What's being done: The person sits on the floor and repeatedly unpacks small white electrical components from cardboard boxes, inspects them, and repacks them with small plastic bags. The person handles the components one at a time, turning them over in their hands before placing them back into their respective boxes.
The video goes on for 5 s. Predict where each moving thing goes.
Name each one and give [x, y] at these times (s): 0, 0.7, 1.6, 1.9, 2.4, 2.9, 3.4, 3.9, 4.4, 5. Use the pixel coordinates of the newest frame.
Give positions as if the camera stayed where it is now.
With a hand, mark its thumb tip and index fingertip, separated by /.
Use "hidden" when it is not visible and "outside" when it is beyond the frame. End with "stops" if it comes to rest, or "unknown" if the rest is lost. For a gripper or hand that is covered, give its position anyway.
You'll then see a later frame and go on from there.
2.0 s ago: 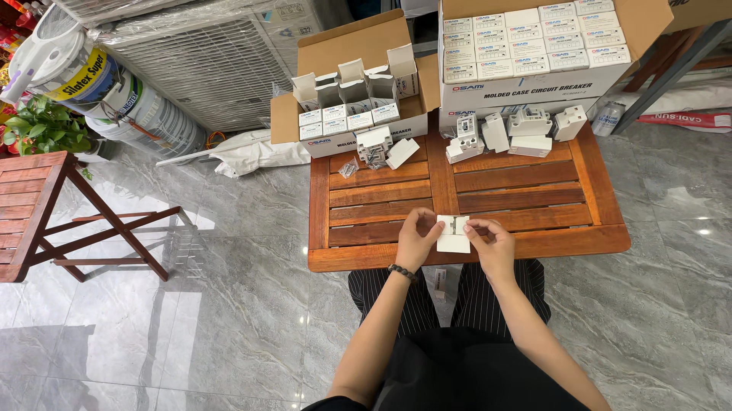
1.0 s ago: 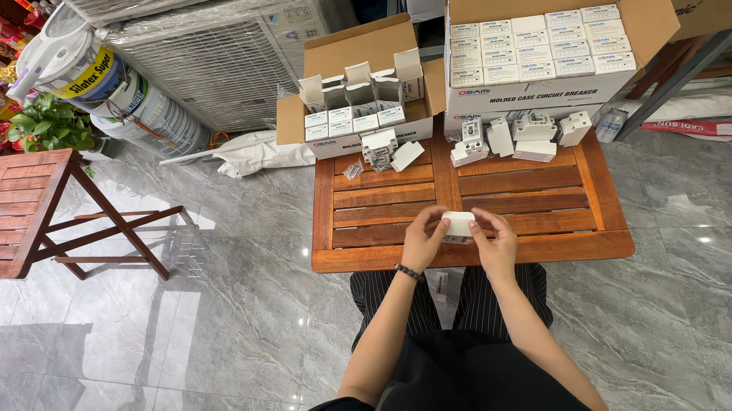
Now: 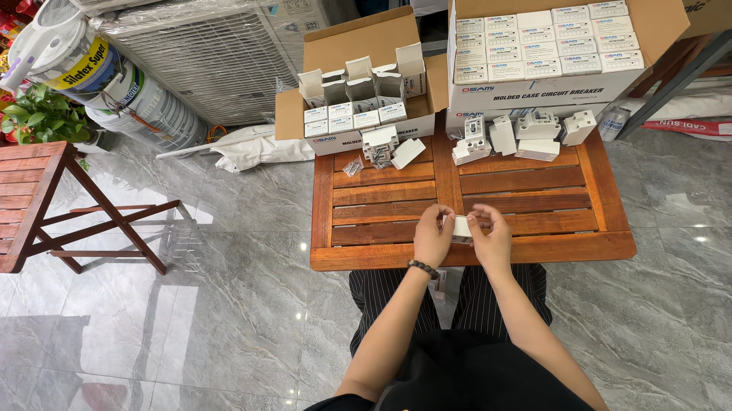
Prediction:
small white breaker box: [462, 228] [451, 233] [368, 88] [371, 88] [372, 89] [369, 91] [374, 89] [376, 103] [373, 102] [368, 101]
small white breaker box: [389, 87] [389, 87] [389, 87] [389, 87] [389, 87] [389, 87] [389, 87] [389, 87] [389, 87] [399, 73]
left hand: [452, 213]/[453, 211] [449, 240]/[455, 217] [371, 87]/[375, 64] [370, 90]/[373, 66] [372, 97]/[376, 74] [369, 84]/[373, 65] [376, 84]/[384, 70] [393, 116]/[382, 107] [415, 118]/[415, 101] [426, 91]/[416, 96]
right hand: [469, 216]/[472, 208] [459, 218]/[453, 219] [473, 204]/[474, 207] stops

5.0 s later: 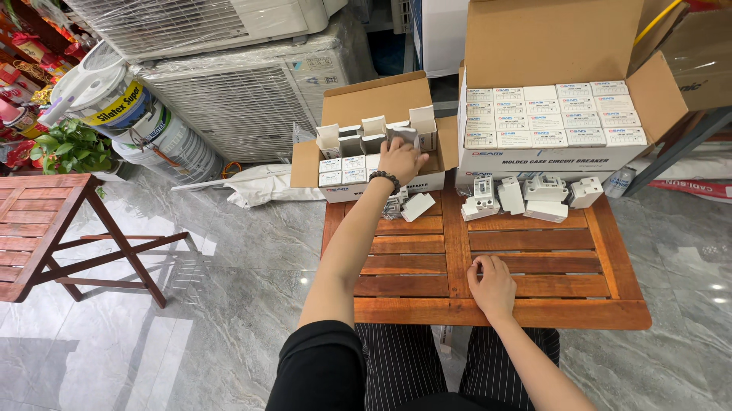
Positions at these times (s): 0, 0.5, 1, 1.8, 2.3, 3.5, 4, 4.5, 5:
small white breaker box: [403, 138] [441, 246] [454, 246] [451, 255] stops
white circuit breaker: [399, 195] [399, 195] [399, 195] [386, 193] [425, 269] [441, 328] [440, 331] [443, 335] [450, 335]
left hand: [428, 154]/[419, 156] [442, 215]/[435, 216] [430, 248]/[422, 232] [385, 201]/[379, 182] [441, 266]/[421, 239] [461, 330]/[454, 288] [437, 294]/[451, 291] [445, 314]/[452, 284] [443, 324]/[439, 290]
right hand: [475, 264]/[475, 268] [469, 262]/[473, 260] [454, 270]/[464, 242] [461, 260]/[474, 241] [477, 265]/[488, 246] [463, 315]/[463, 277] [461, 315]/[462, 281] [464, 312]/[460, 280] [489, 326]/[464, 280]

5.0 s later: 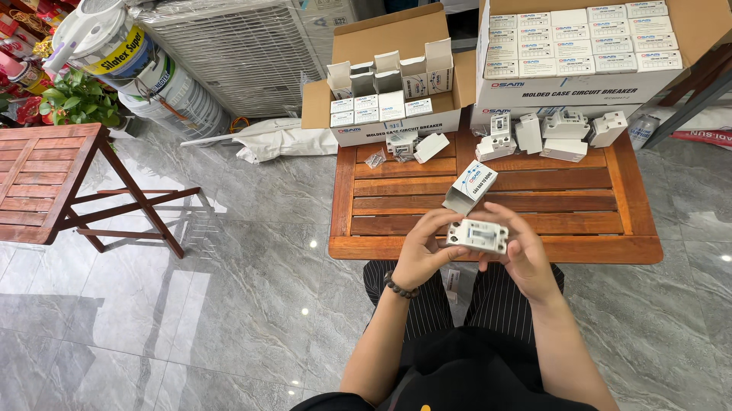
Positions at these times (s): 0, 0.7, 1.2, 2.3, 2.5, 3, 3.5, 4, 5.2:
white circuit breaker: [478, 236] [482, 235] [474, 227] [462, 234] [468, 237] [472, 235] [469, 229] [464, 237] [470, 250]
left hand: [463, 248]/[460, 215] [473, 253]/[463, 218] [453, 236]/[447, 212] [472, 250]/[452, 207] [469, 246]/[452, 209] [468, 245]/[448, 207] [466, 247]/[445, 209] [461, 253]/[440, 206] [482, 265]/[470, 231]
right hand: [512, 242]/[485, 205] [513, 234]/[502, 202] [499, 249]/[509, 205] [489, 239]/[478, 217] [508, 241]/[497, 223] [496, 243]/[500, 223] [503, 235]/[480, 227] [503, 235]/[474, 239] [504, 234]/[473, 234]

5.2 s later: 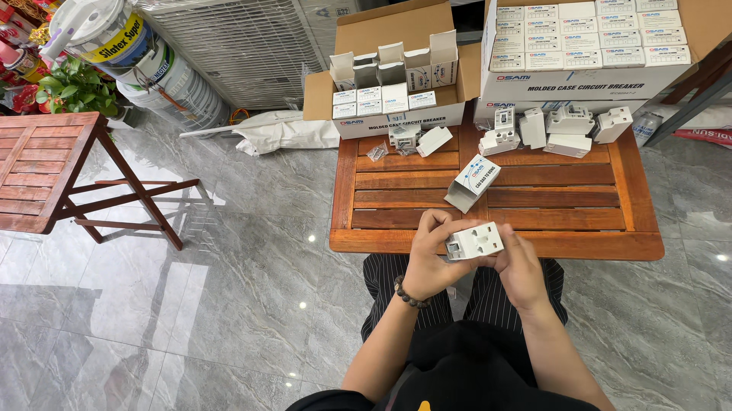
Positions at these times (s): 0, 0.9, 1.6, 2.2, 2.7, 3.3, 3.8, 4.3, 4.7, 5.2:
small white breaker box: [475, 179] [475, 179] [475, 179] [475, 179] [475, 179] [456, 186] [460, 179] [474, 203] [483, 208] [458, 223]
white circuit breaker: [474, 241] [471, 245] [474, 249] [481, 235] [462, 231] [439, 227] [432, 221] [457, 213] [483, 218] [458, 203]
left hand: [486, 256]/[474, 222] [483, 260]/[481, 218] [481, 265]/[468, 264] [474, 236]/[472, 224] [456, 249]/[450, 223] [435, 244]/[426, 219] [432, 238]/[421, 210] [451, 229]/[441, 202] [474, 228]/[470, 205] [451, 212]/[451, 183]
right hand: [507, 227]/[476, 227] [503, 232]/[483, 226] [503, 240]/[486, 232] [510, 241]/[497, 231] [507, 214]/[481, 218] [446, 186]/[444, 171] [459, 168]/[462, 166] [486, 206]/[492, 207] [473, 217]/[483, 212] [462, 219]/[467, 212]

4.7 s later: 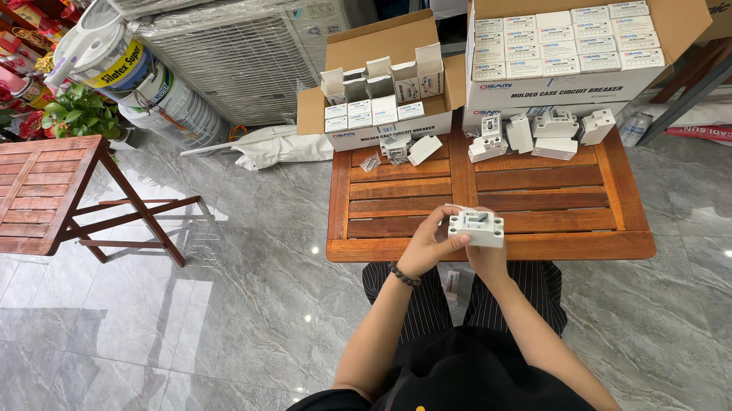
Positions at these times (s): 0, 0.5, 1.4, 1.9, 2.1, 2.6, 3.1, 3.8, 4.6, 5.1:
small white breaker box: [476, 217] [453, 232] [457, 221] [452, 222] [447, 219] [481, 171] stops
white circuit breaker: [476, 227] [452, 213] [450, 218] [445, 222] [441, 218] [475, 166] stops
small clear plastic bag of screws: [369, 163] [369, 163] [369, 163] [369, 163] [369, 163] [369, 163] [369, 163] [383, 194] [454, 223] [467, 231]
left hand: [468, 237]/[463, 215] [445, 222]/[443, 194] [444, 229]/[451, 220] [441, 233]/[445, 211] [436, 238]/[410, 205] [431, 236]/[414, 207] [381, 192]/[371, 174] [391, 196]/[389, 193] [449, 225]/[446, 210] [458, 235]/[457, 235]
right hand: [467, 225]/[477, 221] [457, 228]/[461, 220] [451, 232]/[460, 209] [447, 241]/[454, 214] [452, 235]/[454, 214] [487, 181]/[489, 156] [477, 226]/[510, 198] [479, 229]/[479, 217] [460, 232]/[461, 231] [492, 228]/[486, 227]

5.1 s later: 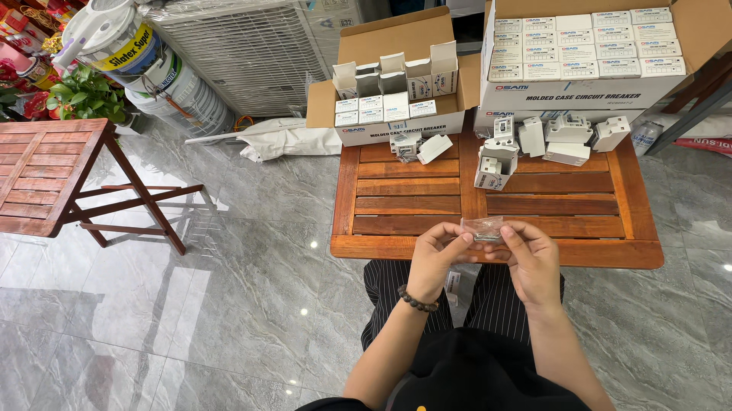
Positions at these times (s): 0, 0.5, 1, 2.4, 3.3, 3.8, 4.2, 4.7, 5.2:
small white breaker box: [494, 169] [494, 169] [494, 169] [494, 169] [494, 169] [494, 169] [492, 173] [475, 197] [474, 201]
white circuit breaker: [489, 167] [489, 167] [489, 167] [489, 167] [489, 167] [489, 167] [486, 169] [470, 191] hidden
small clear plastic bag of screws: [483, 231] [479, 240] [480, 242] [497, 241] [477, 236] [467, 222] [465, 225] [471, 200] [464, 200]
left hand: [470, 235]/[468, 235] [479, 241]/[476, 235] [473, 236]/[475, 246] [489, 260]/[494, 256] [472, 237]/[464, 219] [461, 223]/[460, 218] [461, 226]/[458, 220] [469, 199]/[461, 193] [469, 208]/[466, 205]
right hand: [505, 230]/[499, 228] [494, 242]/[503, 233] [493, 247]/[503, 231] [500, 237]/[498, 229] [487, 239]/[487, 232] [498, 203]/[497, 207] [507, 177]/[508, 163] [492, 209]/[490, 196] [485, 223]/[486, 205]

